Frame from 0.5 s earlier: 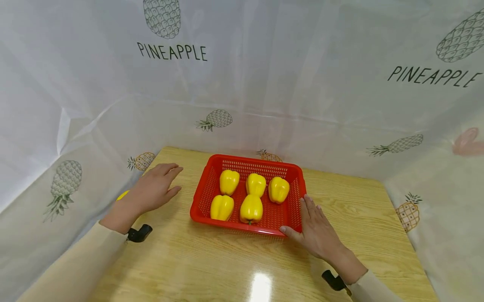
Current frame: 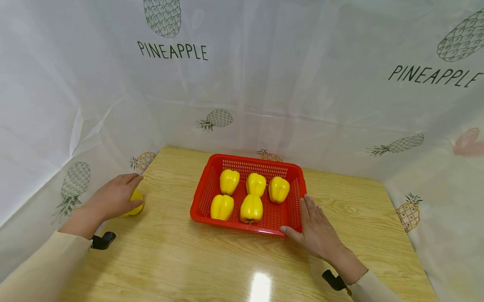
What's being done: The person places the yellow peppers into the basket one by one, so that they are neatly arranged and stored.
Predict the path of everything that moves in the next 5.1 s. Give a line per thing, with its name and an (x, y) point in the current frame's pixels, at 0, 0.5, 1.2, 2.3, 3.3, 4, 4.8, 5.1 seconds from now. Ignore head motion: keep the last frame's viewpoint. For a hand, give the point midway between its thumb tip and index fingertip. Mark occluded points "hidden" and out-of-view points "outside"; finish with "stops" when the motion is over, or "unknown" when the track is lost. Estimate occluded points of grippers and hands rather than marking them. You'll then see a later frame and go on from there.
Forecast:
yellow bell pepper: (134, 203) (134, 202) (140, 200) (149, 198) (154, 202) (164, 201) (167, 195) (168, 189)
left hand: (139, 191) (129, 202) (136, 201) (148, 200) (151, 200) (161, 199) (165, 193) (166, 188)

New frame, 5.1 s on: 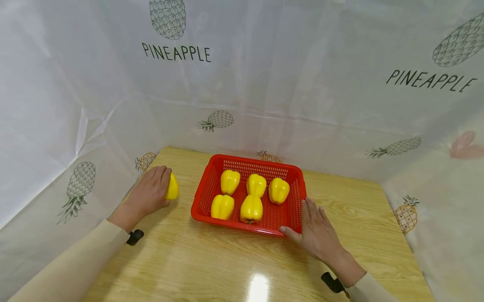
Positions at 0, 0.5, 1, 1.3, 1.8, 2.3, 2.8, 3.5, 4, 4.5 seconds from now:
yellow bell pepper: (171, 187) (184, 174) (211, 173) (226, 176) (250, 185) (270, 197) (279, 206) (280, 214) stops
left hand: (167, 187) (181, 175) (209, 174) (227, 178) (252, 187) (272, 198) (280, 207) (283, 217) (285, 217) (287, 215)

